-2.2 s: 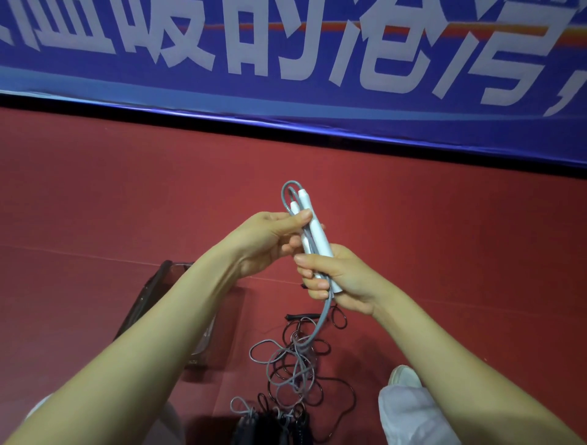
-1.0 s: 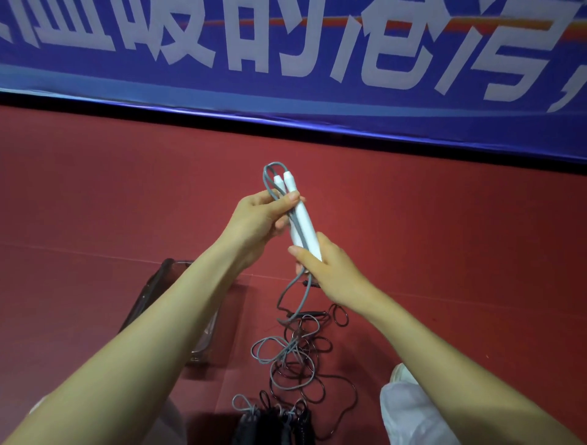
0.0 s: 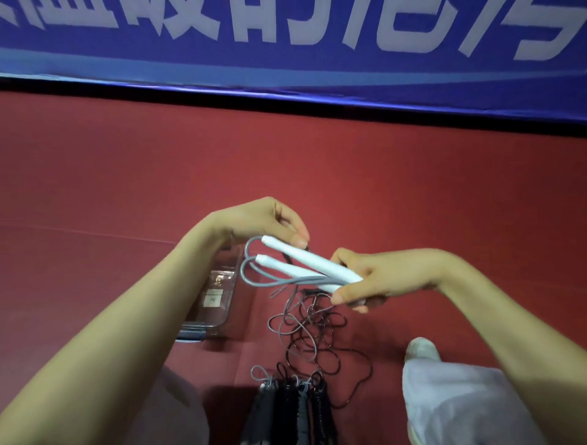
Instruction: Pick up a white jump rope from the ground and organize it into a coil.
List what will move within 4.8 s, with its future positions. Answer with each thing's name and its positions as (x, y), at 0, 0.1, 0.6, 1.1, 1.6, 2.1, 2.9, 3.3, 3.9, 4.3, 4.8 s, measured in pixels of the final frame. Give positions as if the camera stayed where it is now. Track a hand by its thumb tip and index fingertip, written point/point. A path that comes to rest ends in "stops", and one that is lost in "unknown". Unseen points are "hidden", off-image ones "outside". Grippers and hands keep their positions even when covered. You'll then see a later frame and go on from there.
white-handled jump rope with gray cord: (310, 268) (316, 286) (340, 222) (349, 180) (357, 163) (338, 172) (308, 216) (333, 242) (344, 183) (331, 187) (324, 189)
left hand: (300, 248)/(306, 244) (309, 258)/(311, 253) (331, 237)/(320, 251) (341, 192)/(351, 231) (354, 207)/(357, 233) (340, 210)/(350, 213) (291, 235)/(294, 226) (337, 234)/(337, 224) (337, 189)/(347, 206) (337, 202)/(336, 207) (337, 228)/(331, 211)
right hand: (324, 294)/(332, 273) (329, 308)/(341, 283) (372, 232)/(369, 201) (360, 206)/(374, 176) (353, 206)/(358, 179) (328, 226)/(333, 203) (324, 239)/(331, 245) (342, 252)/(354, 237) (346, 199)/(368, 190) (342, 211)/(354, 195) (323, 236)/(341, 204)

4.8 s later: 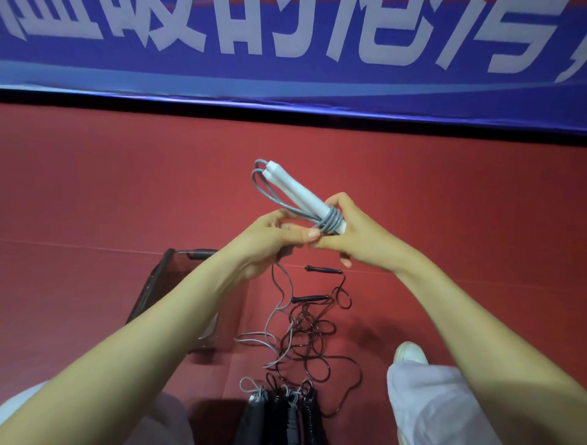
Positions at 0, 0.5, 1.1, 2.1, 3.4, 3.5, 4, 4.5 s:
white-handled jump rope with gray cord: (306, 199) (324, 175) (321, 177) (324, 207) (328, 184) (336, 184) (312, 199) (310, 251)
left hand: (320, 237)/(314, 220) (318, 200)/(316, 242) (313, 232)/(286, 243) (322, 209)/(322, 229) (319, 211)/(313, 241) (302, 205)/(308, 245) (293, 229)/(283, 227) (317, 243)/(298, 242)
right hand: (307, 245)/(323, 213) (336, 182)/(329, 197) (333, 185)/(320, 203) (327, 221)/(339, 192) (342, 179)/(324, 202) (351, 173)/(327, 192) (330, 188)/(304, 224) (299, 256)/(326, 249)

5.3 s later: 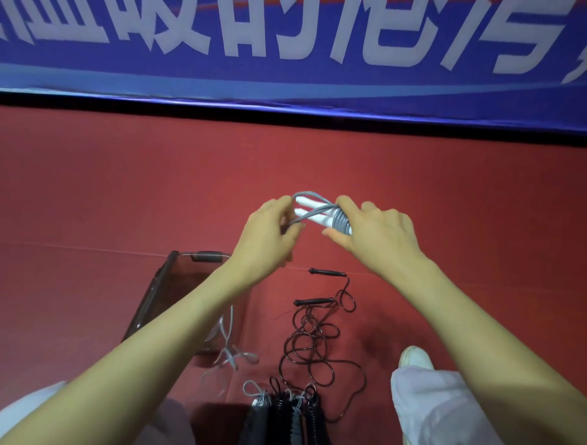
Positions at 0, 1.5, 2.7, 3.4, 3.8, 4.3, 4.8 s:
white-handled jump rope with gray cord: (331, 216) (320, 202) (308, 284) (336, 195) (333, 192) (320, 205) (321, 218)
left hand: (298, 223)/(287, 227) (323, 241)/(328, 224) (300, 261)/(297, 258) (318, 221)/(329, 231) (309, 204)/(323, 228) (311, 207)/(313, 211) (316, 216)/(311, 226)
right hand: (321, 224)/(337, 192) (315, 211)/(332, 194) (301, 285)/(320, 287) (331, 207)/(359, 171) (332, 200)/(353, 185) (337, 189)/(302, 218) (324, 195)/(310, 228)

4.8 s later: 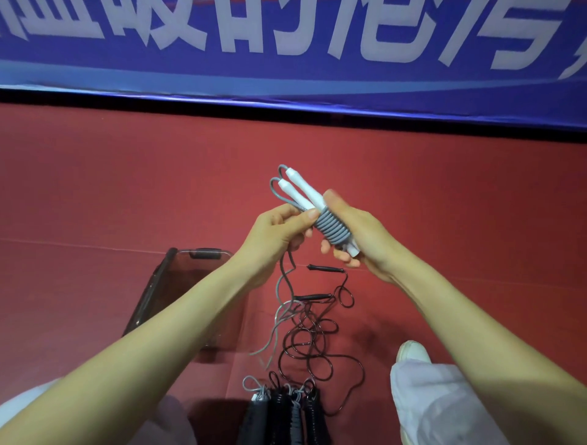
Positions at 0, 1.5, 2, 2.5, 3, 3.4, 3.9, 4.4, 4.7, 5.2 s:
white-handled jump rope with gray cord: (320, 214) (331, 202) (333, 195) (326, 193) (339, 213) (326, 249) (338, 219) (337, 208) (332, 210) (340, 201)
left hand: (315, 212)/(310, 222) (316, 220)/(326, 232) (314, 226)/(299, 222) (315, 216)/(313, 226) (308, 209)/(313, 233) (295, 259)/(286, 258) (322, 246)/(318, 246) (312, 242)/(298, 237) (306, 238)/(296, 235) (317, 238)/(298, 232)
right hand: (323, 191)/(309, 224) (323, 215)/(345, 172) (325, 207)/(351, 167) (315, 206)/(341, 185) (340, 188)/(319, 213) (325, 227)/(310, 262) (326, 222)/(353, 206) (320, 218)/(351, 188) (318, 218)/(347, 188) (323, 209)/(354, 180)

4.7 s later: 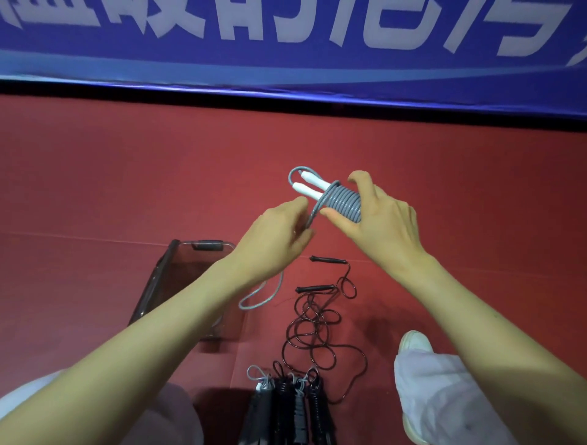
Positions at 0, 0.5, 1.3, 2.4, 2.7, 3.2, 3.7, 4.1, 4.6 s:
white-handled jump rope with gray cord: (337, 199) (345, 190) (343, 190) (327, 210) (339, 214) (345, 203) (328, 252) (344, 206) (347, 199)
left hand: (310, 228)/(300, 224) (322, 227)/(302, 221) (311, 189)/(310, 189) (307, 200)/(307, 212) (321, 213)/(327, 205) (295, 217)/(304, 222) (308, 239)/(310, 245) (318, 232)/(318, 223) (310, 213)/(321, 216)
right hand: (323, 207)/(352, 177) (328, 198)/(359, 169) (327, 195)/(359, 170) (330, 182)/(315, 213) (335, 179)/(328, 208) (341, 172)/(337, 193) (309, 256)/(339, 245) (330, 205)/(355, 180) (333, 198)/(361, 180)

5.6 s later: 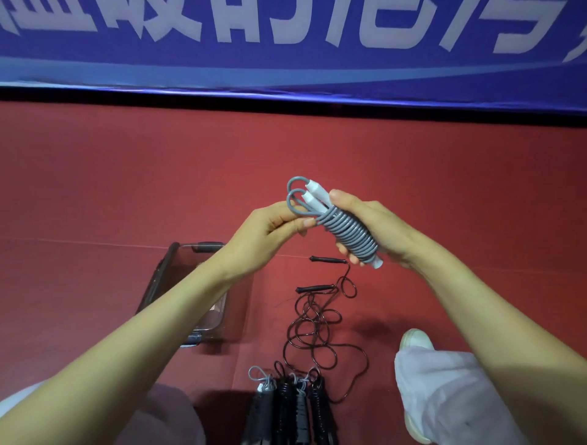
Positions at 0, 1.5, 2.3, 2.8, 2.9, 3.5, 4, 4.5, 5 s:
white-handled jump rope with gray cord: (341, 226) (345, 220) (344, 240) (336, 220) (335, 219) (341, 227) (334, 224) (310, 229) (312, 246)
left hand: (313, 221)/(323, 220) (320, 220)/(323, 218) (300, 236)/(312, 236) (311, 212)/(319, 199) (312, 213)/(311, 203) (311, 216)/(318, 192) (305, 211)/(314, 205) (298, 197)/(307, 192) (309, 213)/(322, 207)
right hand: (329, 191)/(323, 230) (333, 187)/(335, 204) (328, 207)/(329, 256) (323, 202)/(346, 229) (326, 194)/(339, 221) (332, 192)/(313, 225) (322, 193)/(309, 214) (302, 197)/(285, 220) (327, 195)/(322, 197)

